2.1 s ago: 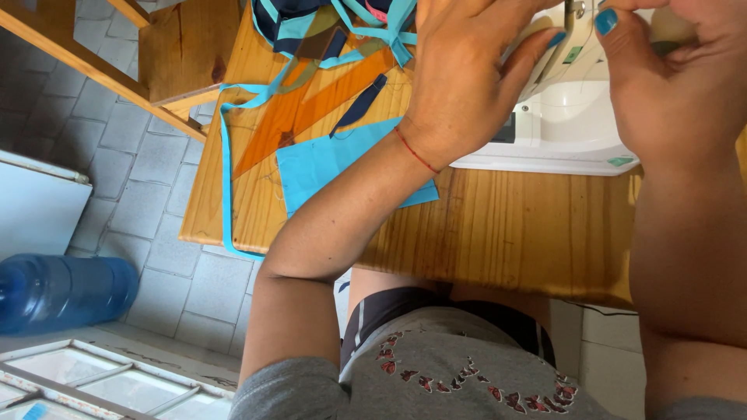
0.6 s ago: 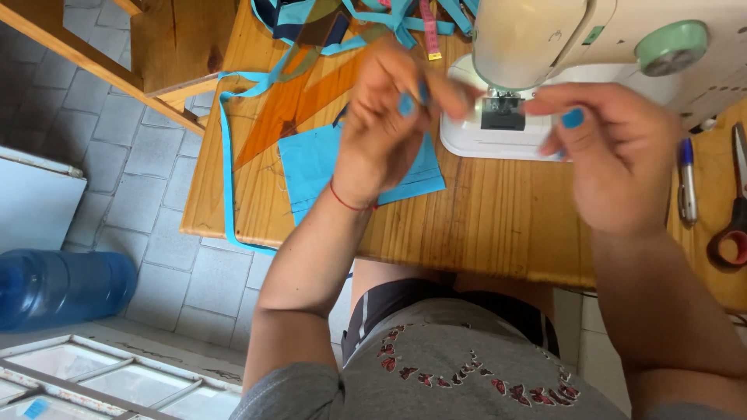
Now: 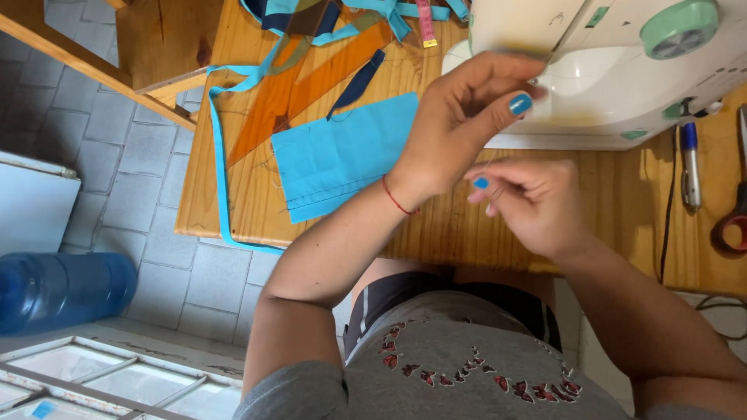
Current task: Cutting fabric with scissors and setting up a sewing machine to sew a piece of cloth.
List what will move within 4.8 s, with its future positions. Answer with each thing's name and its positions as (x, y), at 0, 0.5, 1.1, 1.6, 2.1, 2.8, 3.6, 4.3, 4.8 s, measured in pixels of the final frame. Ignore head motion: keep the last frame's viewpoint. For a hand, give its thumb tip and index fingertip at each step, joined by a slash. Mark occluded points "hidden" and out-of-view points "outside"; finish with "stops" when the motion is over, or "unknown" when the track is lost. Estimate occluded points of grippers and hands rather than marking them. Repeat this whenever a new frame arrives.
scissors with red and black handles: (740, 198) (740, 198) (740, 198) (740, 198) (740, 198) (740, 198) (740, 198) (740, 198) (628, 211)
white sewing thread: hidden (514, 146) (511, 137) (513, 125) hidden hidden (468, 142) (473, 167) (482, 175)
left hand: (521, 100)/(534, 78) (501, 171)/(505, 170) (498, 166)/(493, 167) (495, 150)/(488, 152) (469, 136)/(473, 132) (467, 160)/(473, 152) (453, 144)/(464, 137) (461, 193)/(467, 192) (469, 222)/(467, 225)
right hand: (486, 177)/(469, 177) (531, 87)/(523, 95) (525, 86)/(523, 102) (525, 82)/(528, 95) (521, 64)/(552, 79) (487, 103)/(481, 92) (475, 166)/(473, 169) (666, 211)/(657, 199) unknown

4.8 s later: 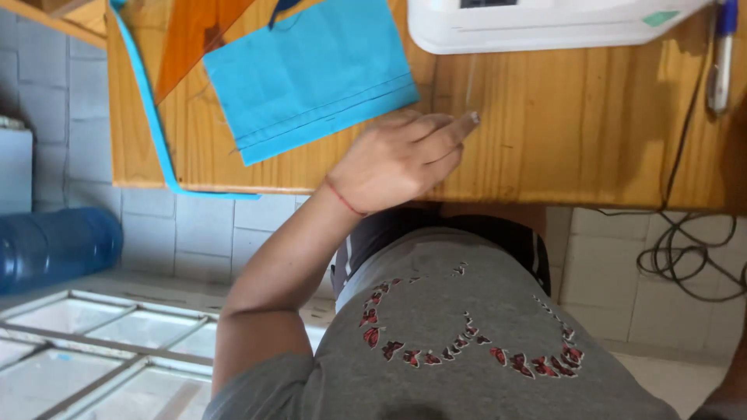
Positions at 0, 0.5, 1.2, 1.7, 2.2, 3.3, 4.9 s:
scissors with red and black handles: (690, 129) (619, 129) (479, 166) (479, 159) hidden hidden hidden
white sewing thread: (470, 84) (457, 92) (455, 102) (458, 95) (459, 71) hidden hidden
left hand: (455, 147)/(453, 150) (443, 165)/(456, 160) (440, 174)/(452, 174) (444, 173)/(456, 173) (461, 190)/(429, 165) (487, 180)/(444, 151) (436, 6)/(446, 11)

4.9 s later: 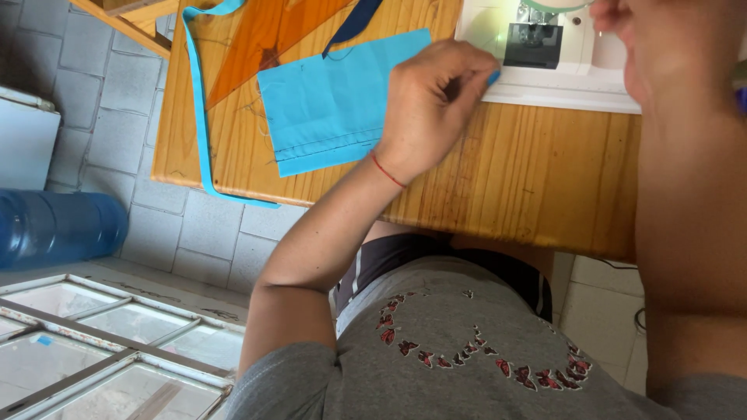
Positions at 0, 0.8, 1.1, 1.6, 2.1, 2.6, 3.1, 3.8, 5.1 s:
white sewing thread: hidden (535, 88) (554, 85) (553, 72) (554, 72) (554, 70) (553, 68) hidden hidden
left hand: (483, 72)/(493, 78) (531, 94)/(528, 94) (521, 83)/(522, 91) (535, 80)/(540, 74) (532, 81)/(543, 78) (530, 81)/(542, 78) (526, 83)/(540, 83) (534, 88)/(552, 65) (552, 62)/(537, 17)
right hand: outside (538, 82)/(544, 89) (584, 74)/(586, 77) (551, 115)/(559, 84) (549, 118)/(557, 83) (545, 121)/(557, 83) (544, 120)/(555, 81) (544, 119)/(560, 74) (590, 56)/(553, 5)

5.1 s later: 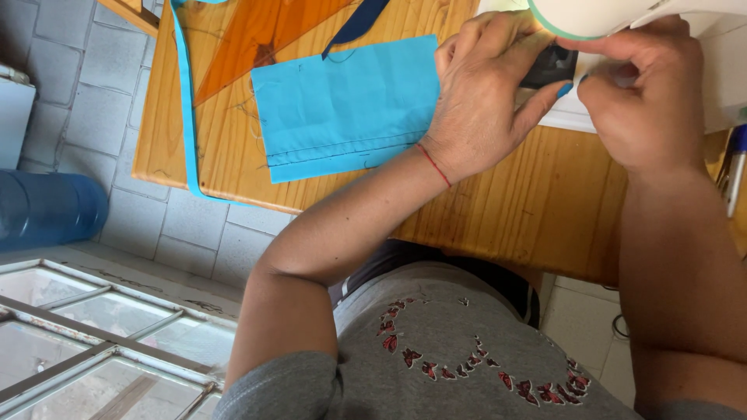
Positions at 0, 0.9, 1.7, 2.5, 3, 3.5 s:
right hand: (602, 84)/(569, 28) (607, 81)/(568, 28) (600, 79)/(575, 46) (600, 74)/(629, 69) (600, 67)/(620, 65) (596, 74)/(632, 69)

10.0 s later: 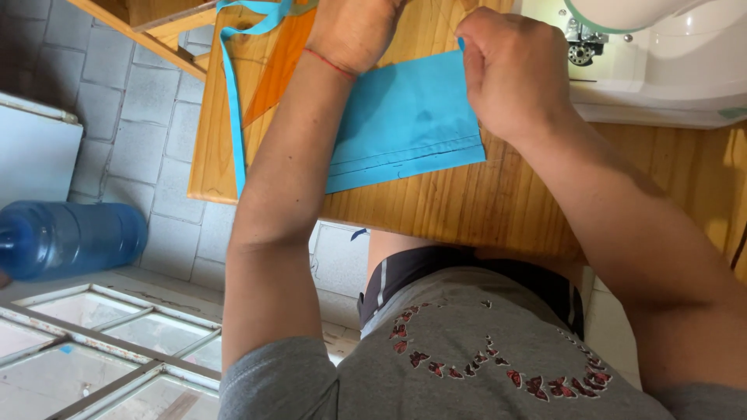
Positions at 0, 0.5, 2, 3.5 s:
right hand: (477, 39)/(465, 42) (474, 111)/(454, 75) (643, 53)/(587, 46) (580, 110)/(594, 75)

